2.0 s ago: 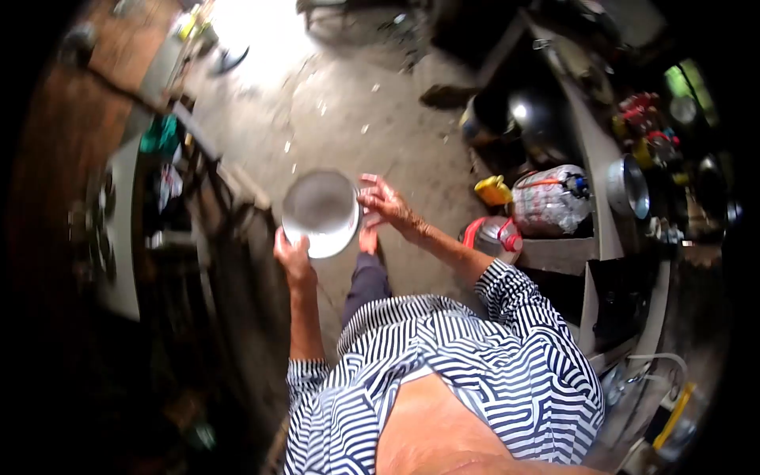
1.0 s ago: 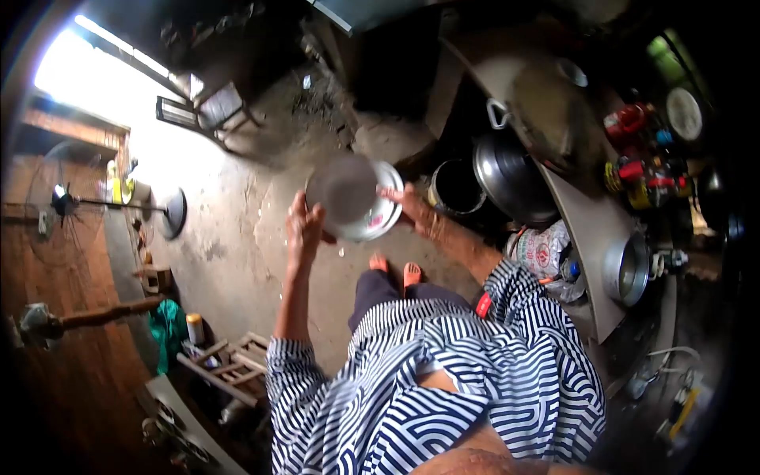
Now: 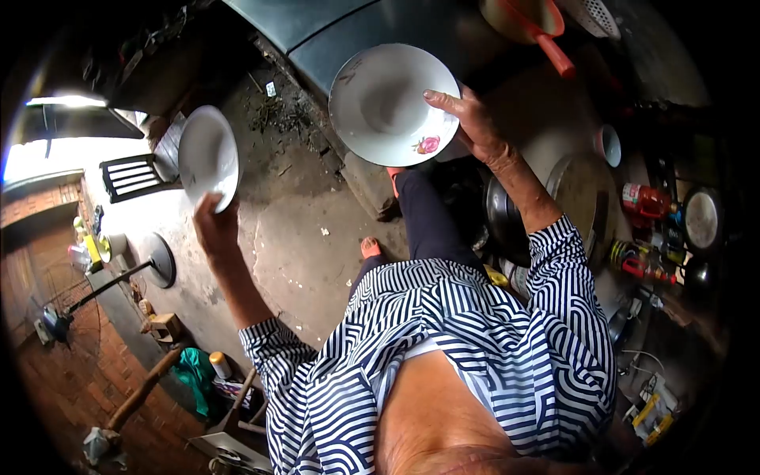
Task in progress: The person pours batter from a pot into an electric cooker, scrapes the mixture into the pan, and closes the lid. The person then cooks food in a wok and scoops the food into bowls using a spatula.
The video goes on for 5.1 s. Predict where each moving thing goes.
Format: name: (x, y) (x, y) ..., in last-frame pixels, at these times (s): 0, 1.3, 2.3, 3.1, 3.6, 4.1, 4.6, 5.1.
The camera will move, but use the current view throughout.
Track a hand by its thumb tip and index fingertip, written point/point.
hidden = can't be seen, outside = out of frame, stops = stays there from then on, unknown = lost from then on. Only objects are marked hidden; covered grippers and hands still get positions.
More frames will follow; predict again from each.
white bowl with pink flower: (208, 160) (275, 235) (262, 232) (307, 272) (271, 262) (208, 136) (150, 121) outside
white bowl with pink flower: (394, 104) outside (549, 11) stops
left hand: (214, 199)/(218, 194) (253, 242)/(251, 242) (251, 243)/(244, 236) (297, 286)/(291, 277) (283, 290)/(271, 274) (207, 185)/(204, 163) (156, 137)/(133, 118) outside
right hand: (425, 89)/(413, 83) (478, 77)/(471, 69) (548, 115)/(552, 109) outside outside outside outside outside

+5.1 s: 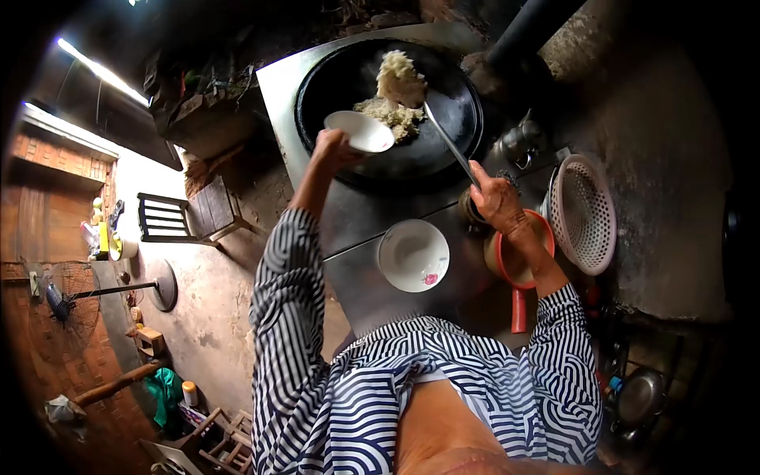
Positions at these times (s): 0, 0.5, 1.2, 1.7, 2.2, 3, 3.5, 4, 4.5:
white bowl with pink flower: (360, 132) (356, 114) (331, 76) (323, 125) (359, 109) (317, 113) (330, 117) (357, 114) (350, 123)
metal spatula: (441, 132) (429, 127) (483, 123) (413, 107) (418, 101) (441, 110) (414, 90) (423, 104) (420, 112)
left hand: (350, 136)/(351, 130) (352, 129)/(343, 106) (328, 87)/(324, 56) (308, 136)/(305, 123) (348, 108)/(351, 109) (308, 133)/(301, 116) (317, 136)/(313, 120) (354, 136)/(342, 114) (346, 151)/(332, 123)
right hand: (474, 186)/(473, 162) (478, 184)/(472, 156) (510, 139)/(511, 142) (427, 129)/(427, 132) (461, 148)/(454, 123) (463, 128)/(461, 129) (430, 119)/(427, 109) (487, 154)/(474, 124) (493, 161)/(482, 135)

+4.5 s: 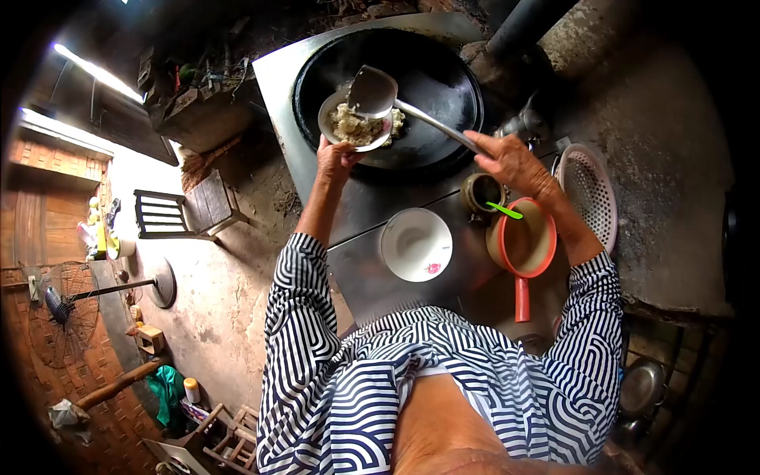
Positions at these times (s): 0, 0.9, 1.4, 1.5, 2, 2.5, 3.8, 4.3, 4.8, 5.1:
white bowl with pink flower: (354, 121) (329, 151) (338, 144) (340, 145) (340, 147) (346, 144) (361, 112) (376, 119) (361, 123) (338, 188)
metal spatula: (418, 114) (402, 97) (394, 101) (392, 99) (387, 92) (393, 88) (466, 92) (448, 77) (467, 120) (434, 129)
left hand: (351, 147)/(337, 121) (319, 177)/(314, 157) (327, 166)/(322, 150) (328, 167)/(323, 151) (327, 169)/(324, 153) (331, 162)/(330, 148) (358, 135)/(346, 114) (360, 134)/(359, 121) (347, 151)/(344, 134) (327, 212)/(323, 191)
right hand: (481, 156)/(471, 133) (421, 114)/(421, 116) (409, 122)/(406, 124) (409, 123)/(404, 122) (411, 110)/(408, 110) (425, 103)/(422, 101) (525, 138)/(517, 116) (515, 112)/(495, 93) (513, 121)/(501, 114) (476, 116)/(468, 118)

